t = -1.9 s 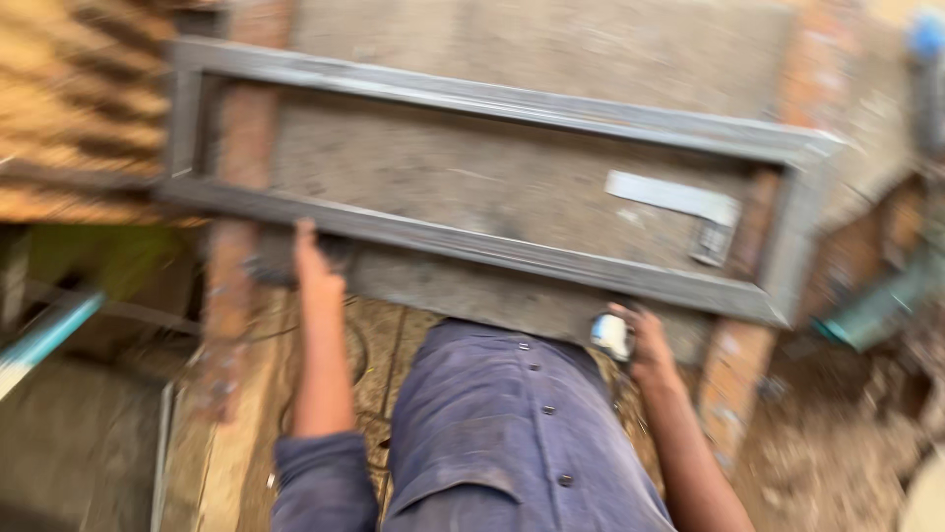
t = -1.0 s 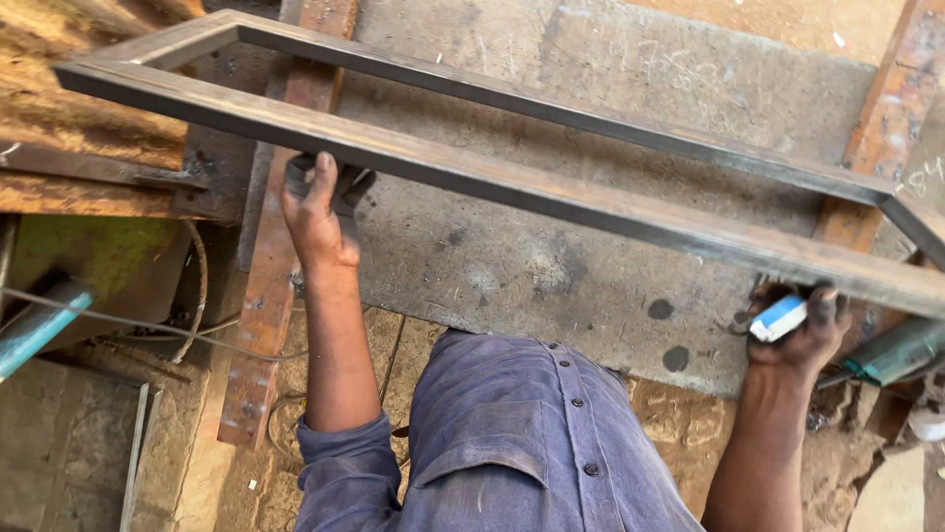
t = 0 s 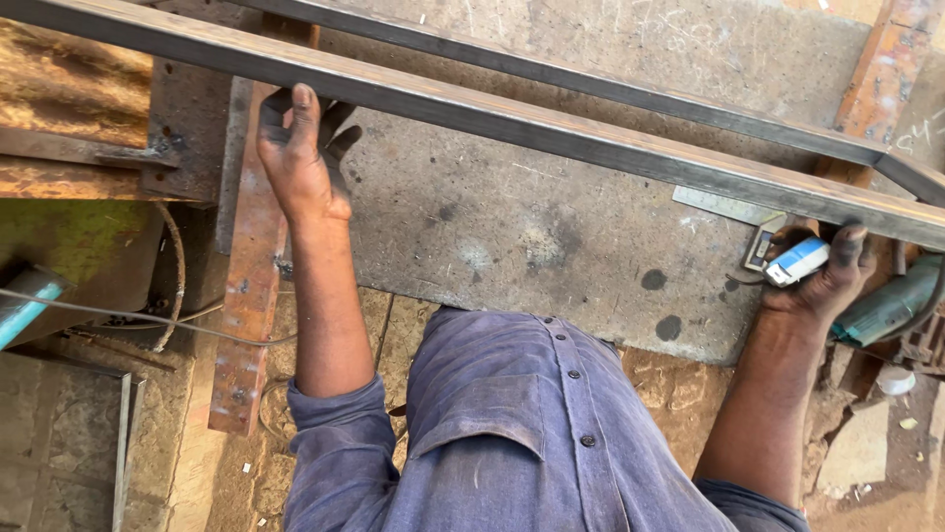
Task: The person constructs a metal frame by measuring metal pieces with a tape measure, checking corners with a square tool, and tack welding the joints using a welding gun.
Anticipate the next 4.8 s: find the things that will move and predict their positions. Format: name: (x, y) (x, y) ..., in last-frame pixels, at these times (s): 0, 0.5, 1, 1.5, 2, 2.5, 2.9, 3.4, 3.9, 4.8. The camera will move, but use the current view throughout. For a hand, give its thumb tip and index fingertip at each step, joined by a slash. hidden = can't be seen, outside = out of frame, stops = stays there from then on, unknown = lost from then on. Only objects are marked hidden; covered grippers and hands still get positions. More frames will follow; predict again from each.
rectangular steel tube frame: (517, 106) (521, 102) (522, 99) (539, 85) (547, 185) (516, 177) (522, 161) (520, 159) (500, 155) (530, 177)
white and blue tape measure: (797, 262) (796, 257) (794, 256) (812, 246) (803, 266) (747, 203) (731, 195) (688, 240) (657, 336) (657, 336)
left hand: (301, 91)/(302, 81) (301, 89)/(305, 88) (299, 94)/(300, 87) (296, 70)/(295, 18) (347, 44)/(326, 40) (381, 16)/(379, 20) (392, 27)/(395, 30) (502, 128)/(484, 70) (471, 98)/(503, 48) (470, 114)/(503, 71)
right hand: (857, 228)/(843, 213) (854, 226)/(851, 212) (853, 225)/(843, 209) (863, 217)/(850, 197) (842, 224)/(820, 208) (776, 168)/(772, 161) (756, 164)/(747, 164) (695, 203)/(684, 209) (691, 303)/(678, 308) (686, 307)/(672, 310)

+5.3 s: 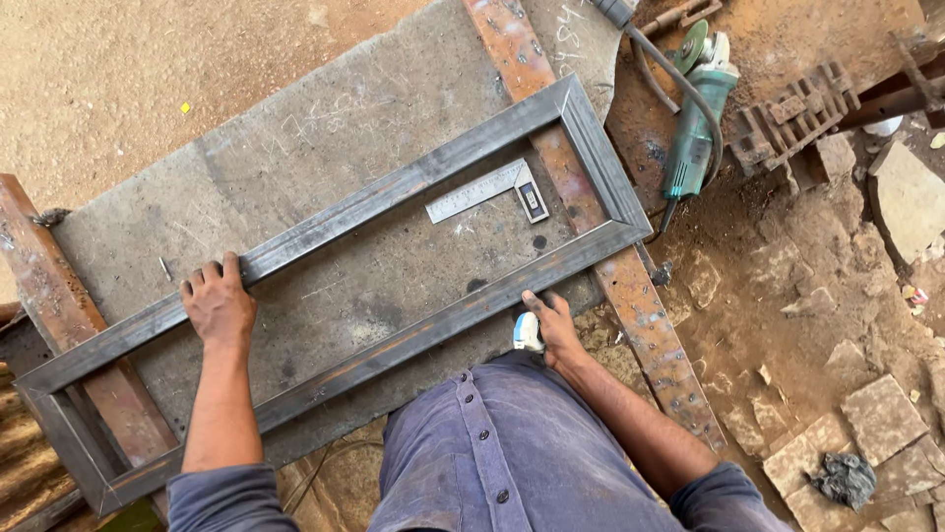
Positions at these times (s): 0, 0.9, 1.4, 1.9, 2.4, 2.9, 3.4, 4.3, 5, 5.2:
rectangular steel tube frame: (347, 293) (359, 305) (371, 282) (371, 282) (371, 282) (371, 282) (371, 282) (371, 282) (363, 281) (359, 280)
white and blue tape measure: (527, 332) (540, 342) (555, 352) (534, 278) (500, 276) (495, 259) (501, 256) (467, 265) (431, 294) (420, 302)
left hand: (234, 285)/(226, 255) (325, 280)/(279, 236) (493, 193)/(469, 133) (562, 186)/(570, 121) (578, 221)/(602, 188) (456, 251)/(442, 219) (152, 410)/(74, 430) (78, 462)/(32, 470) (139, 437)/(83, 430) (136, 435)/(79, 430)
right hand: (525, 291)/(524, 296) (535, 303)/(535, 310) (536, 324)/(540, 329) (534, 284)/(533, 254) (498, 275)/(492, 249) (504, 262)/(496, 237) (502, 257)/(490, 240) (447, 247)/(448, 240) (425, 299)/(419, 276) (414, 311)/(406, 283)

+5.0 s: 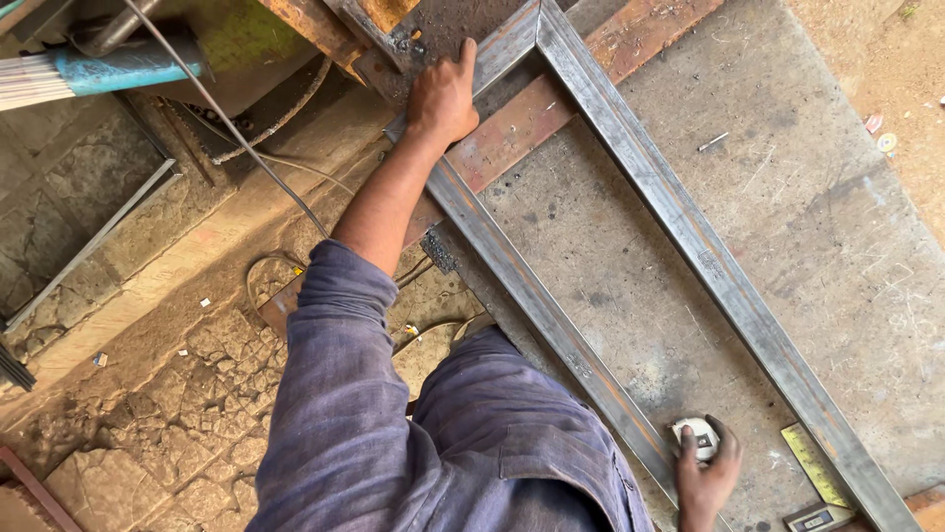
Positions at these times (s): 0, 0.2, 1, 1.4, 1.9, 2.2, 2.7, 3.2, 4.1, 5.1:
rectangular steel tube frame: (657, 318) (658, 315) (662, 317) (661, 318) (654, 317) (654, 317) (654, 322) (647, 303) (671, 316) (683, 325)
left hand: (458, 105)/(465, 39) (459, 100)/(465, 34) (468, 91)/(460, 36) (465, 95)/(457, 44) (465, 102)/(464, 38) (477, 108)/(472, 34) (536, 43)/(534, 7) (466, 109)/(481, 41) (422, 137)/(402, 75) (427, 128)/(401, 97)
right hand: (686, 430)/(711, 422) (677, 427)/(708, 417) (679, 424)/(713, 413) (676, 423)/(711, 415) (676, 421)/(712, 414) (675, 423)/(712, 416) (674, 422)/(713, 415) (677, 419)/(711, 412) (683, 420)/(718, 419) (547, 349)/(580, 330)

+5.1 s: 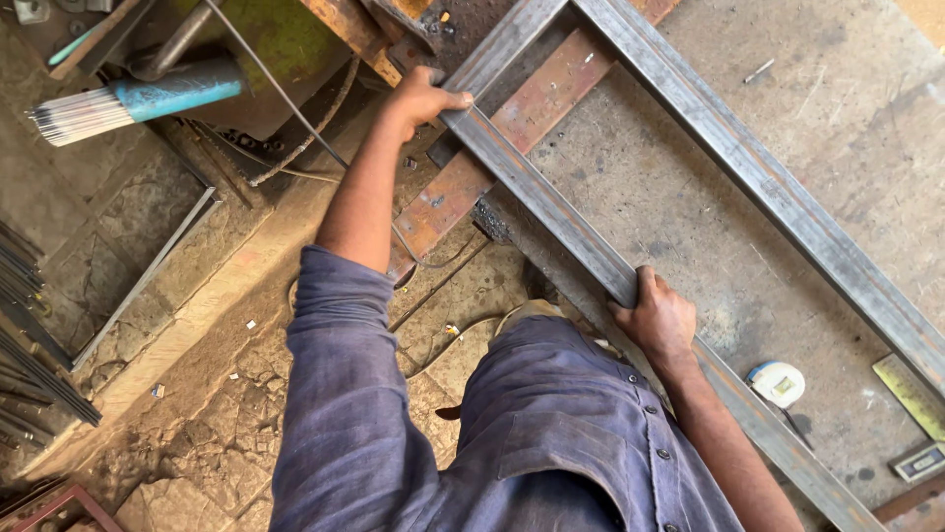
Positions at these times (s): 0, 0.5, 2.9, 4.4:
rectangular steel tube frame: (746, 273) (738, 280) (745, 299) (763, 283)
welding electrode holder with cable: hidden hidden outside (779, 287)
left hand: (470, 98)/(439, 76) (464, 97)/(438, 74) outside (584, 239)/(551, 203)
right hand: (611, 306)/(644, 282) (609, 303)/(641, 276) outside (719, 203)/(752, 130)

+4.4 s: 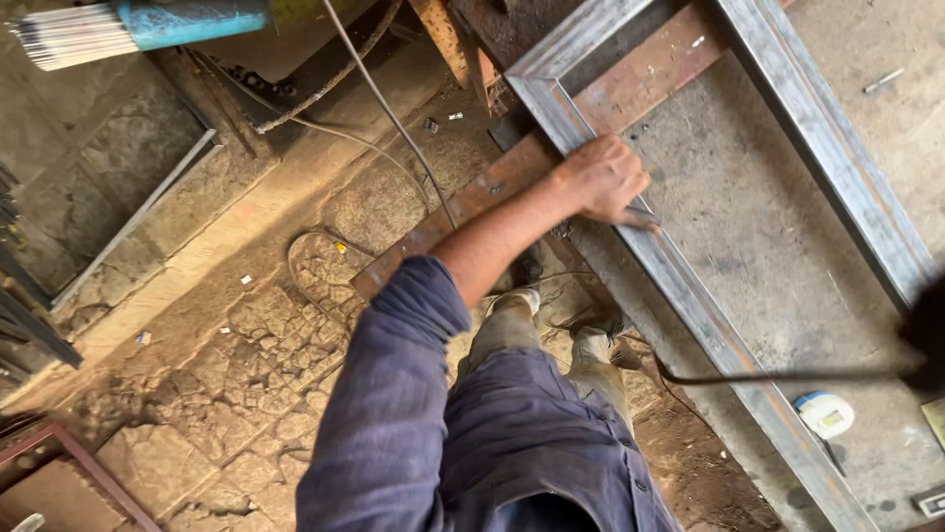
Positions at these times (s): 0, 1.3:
rectangular steel tube frame: (805, 296) (784, 262)
welding electrode holder with cable: (926, 337) (572, 103)
left hand: (645, 238)/(608, 193) (658, 206)/(668, 173)
right hand: (858, 229)/(926, 149) (584, 149)/(589, 90)

